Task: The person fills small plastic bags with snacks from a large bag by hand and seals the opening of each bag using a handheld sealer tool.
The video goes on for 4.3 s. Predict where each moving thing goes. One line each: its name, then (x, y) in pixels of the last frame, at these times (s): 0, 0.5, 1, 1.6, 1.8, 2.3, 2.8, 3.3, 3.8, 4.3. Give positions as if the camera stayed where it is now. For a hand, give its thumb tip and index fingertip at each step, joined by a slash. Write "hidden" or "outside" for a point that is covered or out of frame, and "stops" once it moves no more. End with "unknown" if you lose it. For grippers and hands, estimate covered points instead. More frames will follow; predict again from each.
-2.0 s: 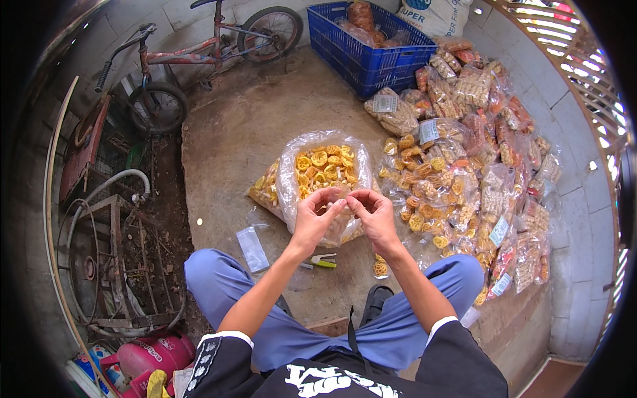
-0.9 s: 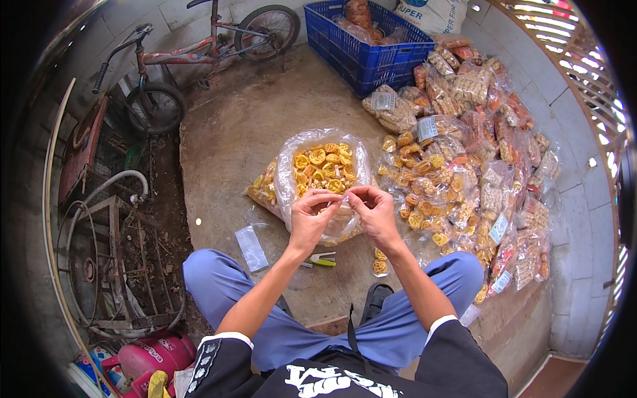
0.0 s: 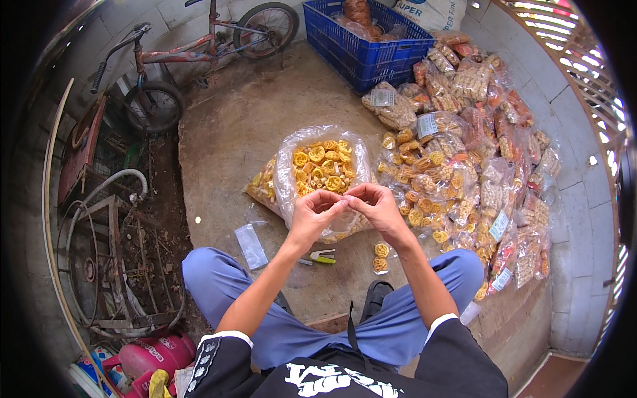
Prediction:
small clear bag of white snacks: (343, 219) (343, 220) (344, 218) (343, 223) (343, 223) (341, 221) (342, 220) (338, 220) (336, 206) (314, 198)
left hand: (344, 207)/(343, 204) (342, 209)/(340, 204) (344, 210)/(341, 204) (343, 208)/(347, 203) (342, 207)/(345, 204) (337, 204)/(343, 199) (338, 206)/(342, 201) (341, 207)/(338, 200) (340, 200)/(341, 199) (320, 196)/(311, 200)
right hand: (347, 201)/(344, 201) (349, 201)/(347, 201) (347, 205)/(346, 203) (348, 205)/(347, 204) (349, 205)/(347, 202) (353, 204)/(347, 199) (354, 208)/(346, 203) (347, 206)/(346, 202) (347, 198)/(346, 194) (337, 190)/(336, 184)

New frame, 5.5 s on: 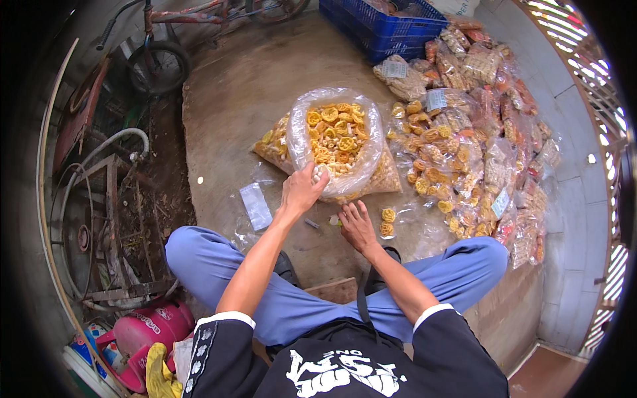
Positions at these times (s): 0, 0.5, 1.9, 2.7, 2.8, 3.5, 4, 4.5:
small clear bag of white snacks: (320, 176) (341, 157) (329, 173) (334, 182) (334, 182) (334, 192) (332, 197) (332, 184)
lime green stapler: (337, 221) (392, 156) (359, 183) (365, 183) (365, 184) (366, 194) (361, 198) (363, 179)
left hand: (327, 175)/(314, 177) (348, 154)/(336, 154) (340, 178)/(327, 163) (342, 189)/(339, 166) (343, 191)/(340, 168) (343, 206)/(343, 185) (347, 226)/(336, 193) (340, 204)/(326, 173)
right hand: (344, 230)/(341, 215) (388, 169)/(400, 148) (354, 194)/(344, 175) (356, 196)/(349, 181) (356, 198)/(349, 182) (356, 213)/(350, 193) (351, 217)/(346, 197) (352, 192)/(351, 173)

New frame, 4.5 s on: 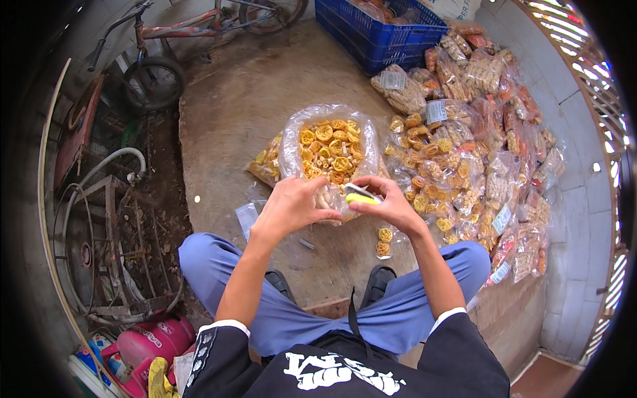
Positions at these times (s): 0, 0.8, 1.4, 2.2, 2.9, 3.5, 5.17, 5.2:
small clear bag of white snacks: (330, 200) (331, 194) (343, 181) hidden hidden hidden hidden hidden
lime green stapler: (362, 196) (369, 189) (375, 213) (364, 218) (381, 214) hidden (372, 225) (372, 225)
left hand: (339, 221)/(325, 189) (341, 212)/(335, 176) (325, 181)/(314, 170) (330, 224)/(325, 198) (334, 214)/(338, 195) (328, 210)/(334, 193) (328, 170)/(326, 163) (333, 174)/(331, 165)
right hand: (351, 209)/(351, 188) (346, 193)/(346, 194) (357, 196)/(358, 197) (349, 206)/(358, 195) (370, 216)/(395, 202) (361, 198)/(368, 171) (351, 202)/(347, 194) (357, 202)/(351, 198)

